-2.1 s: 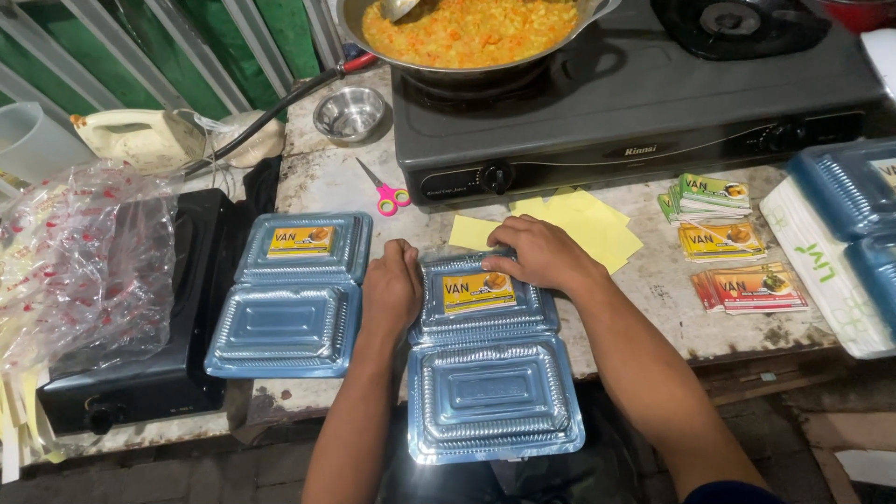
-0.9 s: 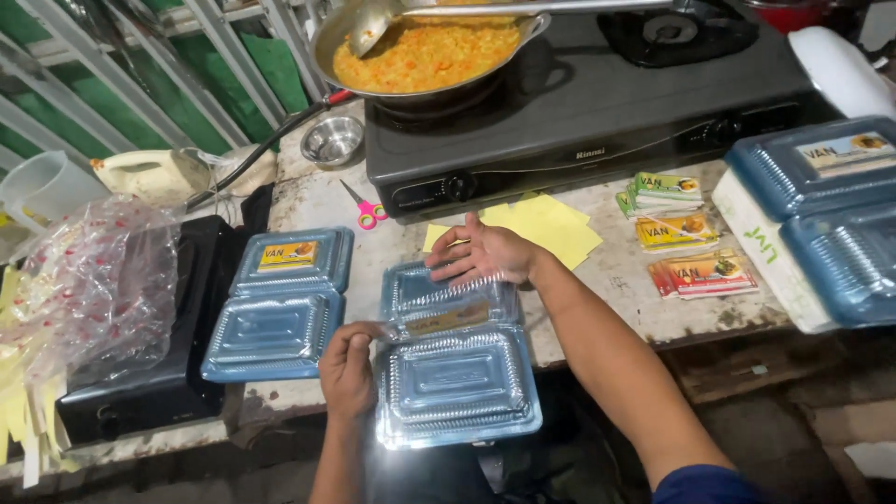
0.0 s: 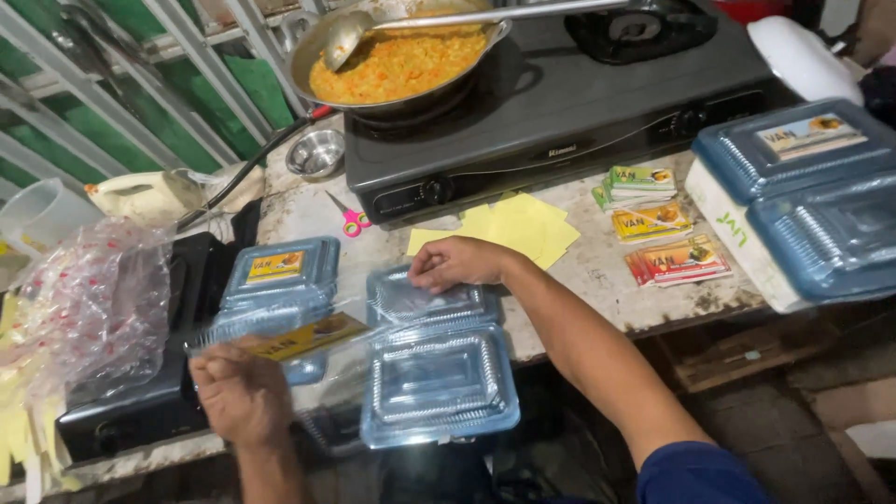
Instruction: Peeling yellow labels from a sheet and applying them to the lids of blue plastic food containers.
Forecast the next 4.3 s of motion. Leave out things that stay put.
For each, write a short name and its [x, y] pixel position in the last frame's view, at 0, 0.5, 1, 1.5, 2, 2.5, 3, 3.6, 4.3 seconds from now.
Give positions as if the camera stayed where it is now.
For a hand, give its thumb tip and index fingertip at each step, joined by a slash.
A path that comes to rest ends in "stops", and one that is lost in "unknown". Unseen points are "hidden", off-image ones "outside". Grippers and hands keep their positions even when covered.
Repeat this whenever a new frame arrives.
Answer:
clear blue clamshell container with yellow label: [305, 367] [254, 320] [267, 316] [267, 286] stops
yellow VAN sticker label: [651, 220] [651, 220] [651, 220] [651, 220] [651, 220] [651, 220] [651, 220] [631, 234] [440, 200]
left hand: [218, 365]/[234, 367] [160, 299]/[174, 314] [281, 315]/[247, 303] [281, 313]/[255, 297] [301, 320]/[262, 311] [326, 371]/[300, 327] [299, 318]/[282, 290] [286, 318]/[265, 293] [411, 238]/[426, 208]
right hand: [418, 284]/[414, 277] [436, 256]/[443, 255] [438, 258]/[443, 256] [434, 258]/[438, 256] [447, 236]/[454, 246] [635, 267]/[652, 258] [628, 259]/[640, 243] [645, 240]/[656, 238] [478, 222]/[471, 219]

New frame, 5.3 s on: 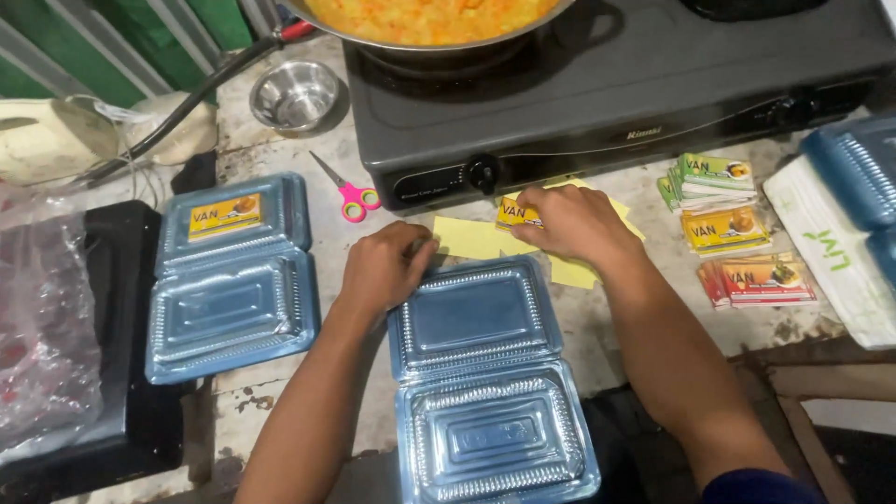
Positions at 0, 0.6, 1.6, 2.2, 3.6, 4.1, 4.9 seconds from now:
yellow VAN sticker label: [521, 211] [506, 209] [435, 225] [445, 202] [482, 203] [474, 205] [457, 214]
left hand: [435, 244]/[429, 237] [449, 254]/[445, 231] [413, 221]/[390, 201] [470, 256]/[470, 250] [463, 258]/[472, 246] [466, 262]/[473, 252] [473, 267]/[477, 260]
right hand: [524, 232]/[524, 211] [514, 220]/[522, 210] [470, 240]/[470, 239] [467, 247]/[465, 245] [465, 252]/[474, 253] [466, 255]/[474, 255] [475, 253]/[481, 261]

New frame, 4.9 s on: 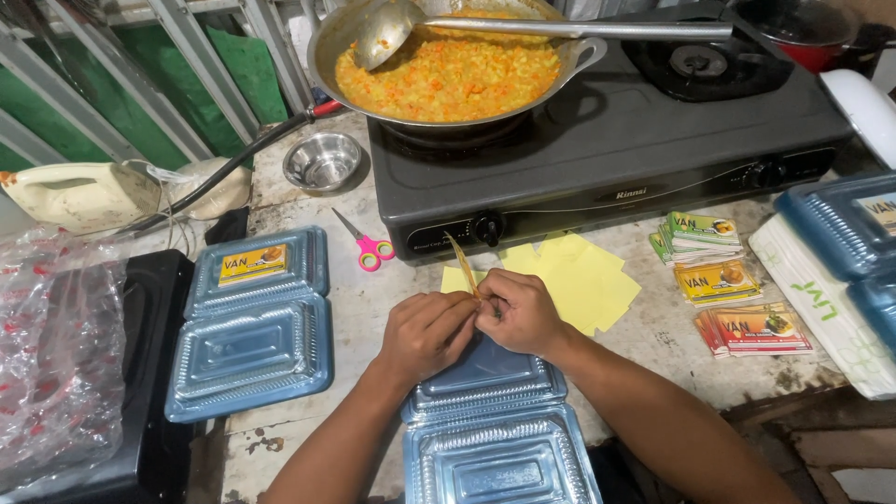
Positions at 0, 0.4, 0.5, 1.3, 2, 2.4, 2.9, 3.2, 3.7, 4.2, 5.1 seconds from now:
yellow VAN sticker label: [463, 263] [468, 262] [475, 260] [463, 266] [490, 266] [467, 257] [470, 257] [463, 261] [475, 260] stops
left hand: [478, 311]/[482, 305] [478, 310]/[480, 303] [476, 309]/[477, 302] [479, 310]/[478, 304] [470, 303]/[471, 295] [473, 304]/[474, 294] [472, 305]/[474, 296] [473, 306]/[472, 298] [468, 302]/[467, 291] stops
right hand: [480, 300]/[486, 308] [486, 297]/[485, 304] [482, 300]/[482, 305] [480, 299]/[480, 305] [472, 298]/[475, 299] [476, 297]/[477, 300] [477, 299]/[480, 303] [477, 299]/[478, 302] [477, 290]/[468, 293] stops

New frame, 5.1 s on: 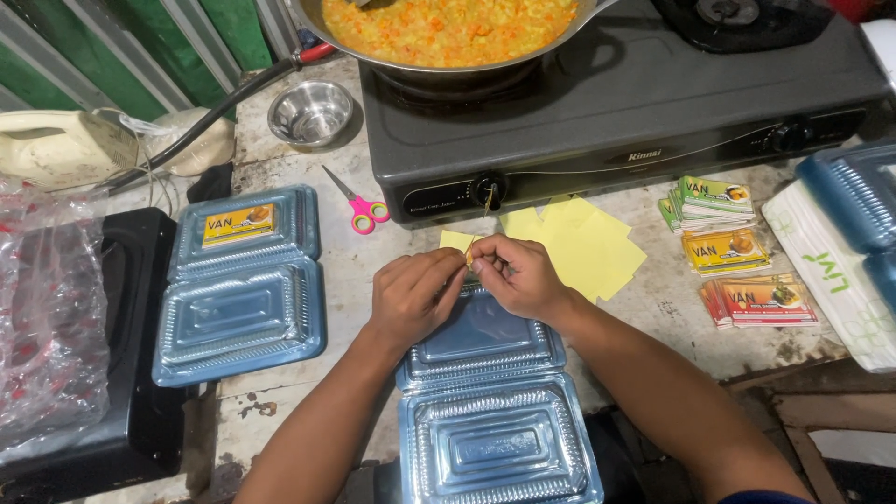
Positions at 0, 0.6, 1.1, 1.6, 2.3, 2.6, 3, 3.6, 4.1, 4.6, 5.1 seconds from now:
yellow VAN sticker label: [482, 223] [481, 224] [477, 225] [480, 225] [480, 222] [461, 225] stops

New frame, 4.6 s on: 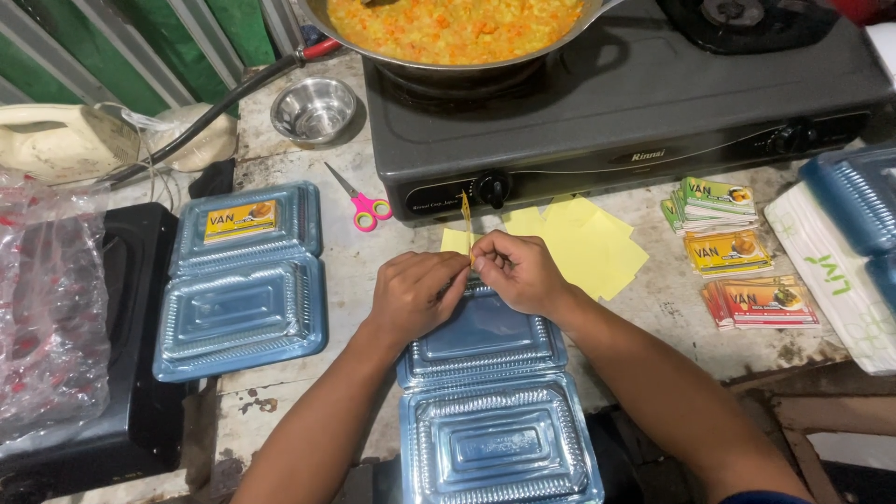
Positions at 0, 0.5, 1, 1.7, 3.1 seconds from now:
yellow VAN sticker label: [468, 224] [466, 224] [471, 221] [484, 221] [453, 259]
left hand: [469, 267]/[471, 263] [468, 267]/[470, 263] [466, 263]/[468, 258] [462, 262]/[467, 259] [434, 262]/[435, 265]
right hand: [478, 259]/[476, 265] [479, 257]/[474, 264] [477, 258]/[471, 264] [471, 262]/[474, 268] [480, 310]/[489, 258]

